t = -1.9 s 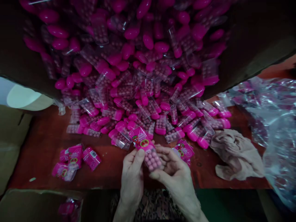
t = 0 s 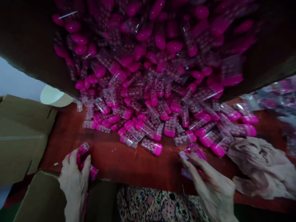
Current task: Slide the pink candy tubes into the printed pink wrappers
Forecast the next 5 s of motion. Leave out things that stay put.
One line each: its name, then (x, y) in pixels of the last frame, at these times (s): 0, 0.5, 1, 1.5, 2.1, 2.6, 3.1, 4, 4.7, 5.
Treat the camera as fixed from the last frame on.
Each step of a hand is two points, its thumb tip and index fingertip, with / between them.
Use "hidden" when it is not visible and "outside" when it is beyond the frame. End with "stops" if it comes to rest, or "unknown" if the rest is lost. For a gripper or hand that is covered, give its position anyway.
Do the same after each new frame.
clear candy tube with pink cap: (81, 153) (74, 144) (50, 155) hidden hidden hidden hidden hidden hidden hidden
printed pink wrapper: (83, 150) (78, 142) (54, 151) hidden hidden hidden hidden hidden hidden hidden
candy tube in pink wrapper: hidden hidden (60, 173) (65, 168) (68, 162) hidden hidden hidden hidden hidden
candy tube in pink wrapper: (92, 171) (92, 171) (92, 171) (92, 171) (77, 156) hidden hidden hidden hidden hidden
printed pink wrapper: hidden hidden hidden hidden hidden hidden (193, 156) (198, 158) (180, 160) (167, 162)
left hand: (89, 153)/(80, 146) (82, 142)/(77, 137) (62, 149)/(59, 147) (77, 162)/(68, 155) (84, 156)/(73, 146) (64, 184)/(45, 178) (146, 170)/(150, 162) (200, 168)/(196, 160) (176, 157)/(173, 155) (169, 162)/(167, 157)
right hand: (187, 161)/(185, 155) (191, 161)/(191, 155) (186, 162)/(186, 154) (180, 161)/(180, 154) (184, 162)/(182, 155) (184, 160)/(183, 153) (211, 167)/(212, 161) (206, 169)/(199, 167) (185, 170)/(182, 180) (178, 171)/(172, 179)

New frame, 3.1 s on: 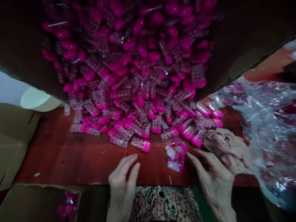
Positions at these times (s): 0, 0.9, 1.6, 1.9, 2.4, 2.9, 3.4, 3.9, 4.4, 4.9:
clear candy tube with pink cap: (141, 144) (141, 144) (141, 144) (141, 144) (140, 142) (146, 149) (151, 159) (151, 160) (155, 158) (156, 163)
printed pink wrapper: (177, 149) (179, 149) (165, 152) (154, 154) (125, 153) (127, 151) (128, 145) (137, 144) (143, 144) (145, 148)
left hand: (136, 165)/(139, 157) (181, 156)/(178, 151) (160, 148)/(158, 148) (155, 153)/(153, 150) (123, 150)/(122, 147) (126, 146)/(125, 143) (126, 139)/(124, 139) (137, 141)/(135, 140) (152, 148)/(149, 145) (154, 158)/(153, 153)
right hand: (190, 156)/(192, 151) (186, 157)/(180, 156) (169, 160)/(167, 169) (162, 161)/(158, 170) (143, 149)/(139, 142) (146, 150)/(150, 139) (147, 162)/(151, 150) (147, 162)/(150, 149) (150, 162)/(155, 143) (148, 168)/(153, 144)

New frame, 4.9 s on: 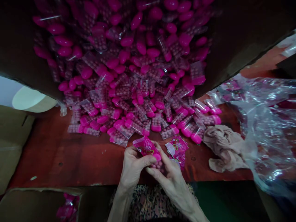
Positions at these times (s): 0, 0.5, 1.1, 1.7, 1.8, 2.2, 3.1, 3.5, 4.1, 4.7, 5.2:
clear candy tube with pink cap: (157, 162) (160, 154) (157, 157) (154, 157) (154, 157) (154, 157) (157, 157) (154, 157) (160, 143) (155, 145) (157, 144)
printed pink wrapper: (145, 147) (144, 143) (143, 143) (139, 145) (139, 146) (140, 143) (146, 146) (144, 144) (142, 122) (136, 125) (144, 123)
left hand: (155, 156)/(154, 151) (155, 148)/(153, 143) (152, 146)/(153, 151) (145, 145)/(151, 150) (145, 146)/(151, 151) (152, 150)/(151, 150) (153, 152)/(155, 154) (152, 151)/(151, 156) (148, 131)/(151, 134) (155, 130)/(158, 132) (151, 134)/(157, 129)
right hand: (150, 166)/(154, 142) (155, 158)/(156, 145) (153, 159)/(155, 144) (149, 161)/(147, 146) (148, 160)/(147, 144) (148, 160)/(149, 144) (156, 159)/(157, 143) (154, 161)/(153, 141) (160, 154)/(159, 134) (155, 153)/(148, 144) (160, 146)/(151, 148)

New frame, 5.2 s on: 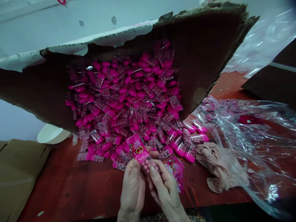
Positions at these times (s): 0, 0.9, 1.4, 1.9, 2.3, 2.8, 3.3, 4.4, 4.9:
clear candy tube with pink cap: (148, 164) (151, 167) (147, 166) (144, 168) (144, 168) (143, 169) (142, 166) (142, 165) (143, 171)
printed pink wrapper: (137, 148) (141, 151) (134, 151) (132, 154) (134, 156) (131, 155) (133, 154) (133, 152) (132, 157)
left hand: (141, 156)/(146, 152) (143, 162)/(149, 155) (137, 158)/(141, 152) (129, 160)/(137, 155) (135, 162)/(137, 162) (134, 165)/(133, 165) (135, 168)/(137, 164) (129, 165)/(132, 165) (138, 164)/(142, 162)
right hand: (150, 166)/(145, 169) (155, 171)/(149, 167) (148, 171)/(144, 167) (148, 172)/(143, 169) (148, 173)/(144, 168) (146, 174)/(143, 168) (145, 170)/(141, 169) (144, 170)/(140, 169) (144, 177)/(140, 170)

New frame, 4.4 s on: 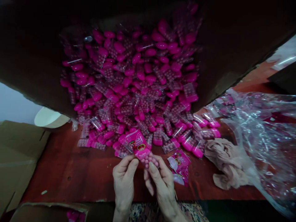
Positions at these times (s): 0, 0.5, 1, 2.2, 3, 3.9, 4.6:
clear candy tube with pink cap: (148, 158) (149, 164) (142, 165) (145, 164) (145, 165) (136, 163) (135, 166)
printed pink wrapper: (138, 143) (137, 148) (128, 151) (133, 153) (134, 154) (130, 148) (126, 151)
left hand: (133, 157)/(136, 156) (144, 157)/(148, 154) (130, 158)/(136, 155) (137, 160)/(136, 157) (140, 163)/(141, 159) (130, 154)/(132, 149) (130, 157)/(134, 151)
right hand: (150, 163)/(145, 162) (150, 170)/(145, 162) (144, 167)/(140, 170) (149, 169)/(145, 167) (148, 170)/(143, 164) (138, 171)/(138, 155) (139, 172)/(134, 169)

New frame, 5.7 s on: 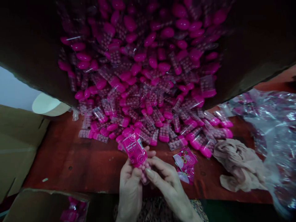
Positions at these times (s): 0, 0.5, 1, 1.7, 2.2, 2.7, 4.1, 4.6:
clear candy tube with pink cap: (143, 168) (148, 163) (154, 163) (147, 163) (143, 165) (150, 159) (145, 161) (147, 169)
printed pink wrapper: (135, 149) (139, 147) (145, 146) (138, 145) (133, 147) (142, 143) (137, 144) (138, 148)
left hand: (138, 161)/(143, 151) (143, 153)/(142, 151) (149, 156)/(153, 155) (138, 155)/(136, 149) (132, 155)/(140, 153) (143, 154)/(150, 150) (131, 152)/(135, 150) (142, 156)/(149, 154)
right hand: (146, 171)/(140, 169) (147, 168)/(144, 174) (150, 165)/(147, 172) (148, 164)/(144, 176) (141, 166)/(143, 181) (148, 162)/(149, 176) (147, 163)/(140, 172) (144, 173)/(141, 168)

